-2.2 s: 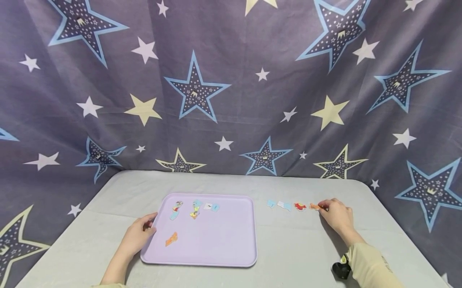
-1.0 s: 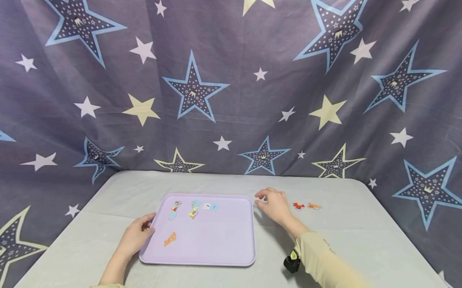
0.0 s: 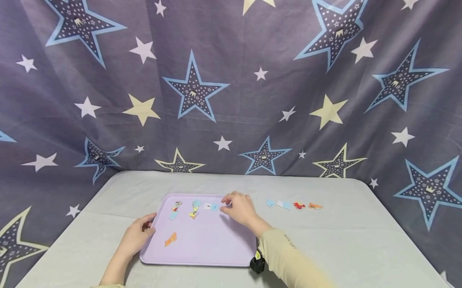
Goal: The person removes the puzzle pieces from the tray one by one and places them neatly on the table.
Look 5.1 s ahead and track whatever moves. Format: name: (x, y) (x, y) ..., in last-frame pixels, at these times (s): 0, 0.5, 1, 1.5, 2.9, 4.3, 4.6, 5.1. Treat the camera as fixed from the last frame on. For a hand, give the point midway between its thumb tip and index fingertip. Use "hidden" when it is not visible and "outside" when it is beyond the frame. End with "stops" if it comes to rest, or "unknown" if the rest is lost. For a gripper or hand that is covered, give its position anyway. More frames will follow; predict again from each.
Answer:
white and blue puzzle piece: (211, 206) (211, 206) (211, 207) (211, 207) (245, 208) (270, 215) stops
right hand: (217, 205) (211, 208) (209, 208) (210, 209) (244, 209) (269, 217) (269, 217) (263, 213)

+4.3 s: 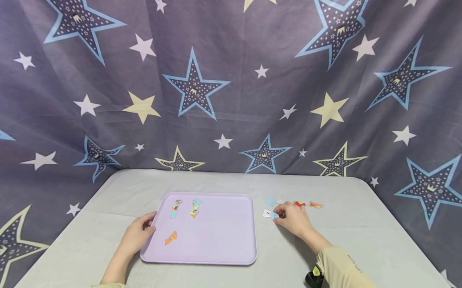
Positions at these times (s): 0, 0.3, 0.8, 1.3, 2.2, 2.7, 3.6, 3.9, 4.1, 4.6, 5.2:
right hand: (269, 216) (269, 216) (264, 212) (237, 211) (186, 232) (171, 238) (170, 242) (169, 243) (168, 243) (170, 243) (173, 242)

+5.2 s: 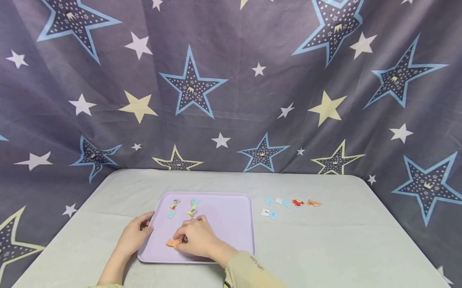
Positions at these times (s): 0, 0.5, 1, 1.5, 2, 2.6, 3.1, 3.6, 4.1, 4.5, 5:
orange puzzle piece: (174, 242) (193, 239) (215, 231) (231, 225) (251, 218) (271, 215) (284, 213) stops
right hand: (171, 242) (189, 238) (210, 231) (228, 224) (246, 218) (268, 215) (280, 213) (281, 213) (272, 210) (247, 208) (220, 208)

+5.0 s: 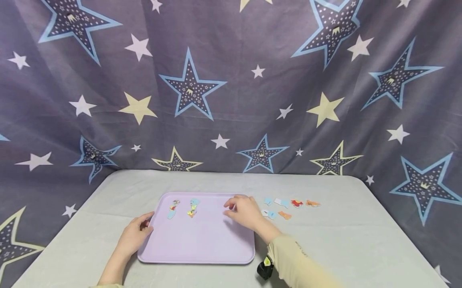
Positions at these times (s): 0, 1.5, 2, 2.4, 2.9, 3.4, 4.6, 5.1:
blue and yellow puzzle piece: (193, 208) (193, 207) (194, 208) (195, 207) (197, 208) (197, 207) (198, 207) (206, 206)
right hand: (220, 209) (187, 212) (191, 211) (194, 211) (197, 212) (197, 210) (197, 211) (204, 209)

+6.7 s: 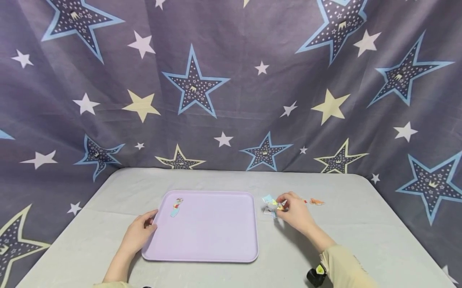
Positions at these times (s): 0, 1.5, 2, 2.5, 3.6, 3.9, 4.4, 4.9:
blue and yellow puzzle piece: (274, 203) (310, 213) (309, 213) hidden (309, 214) stops
right hand: (273, 206) (307, 213) (306, 213) (284, 204) (218, 201) (206, 204) (190, 207) (177, 208)

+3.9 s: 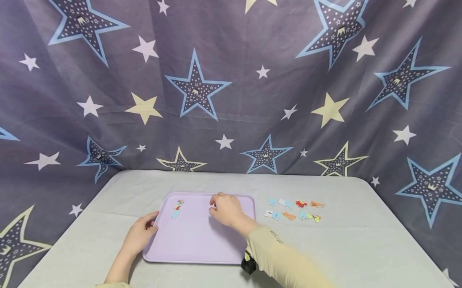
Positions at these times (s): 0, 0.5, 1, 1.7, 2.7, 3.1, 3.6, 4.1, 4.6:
blue, red and green puzzle piece: (178, 208) (178, 208) (178, 208) (176, 209) (180, 211) (182, 213) (189, 215) (192, 217) (205, 212)
right hand: (207, 205) (191, 209) (178, 209) (171, 210) (181, 210) (183, 214) (188, 217) (192, 217) (204, 213)

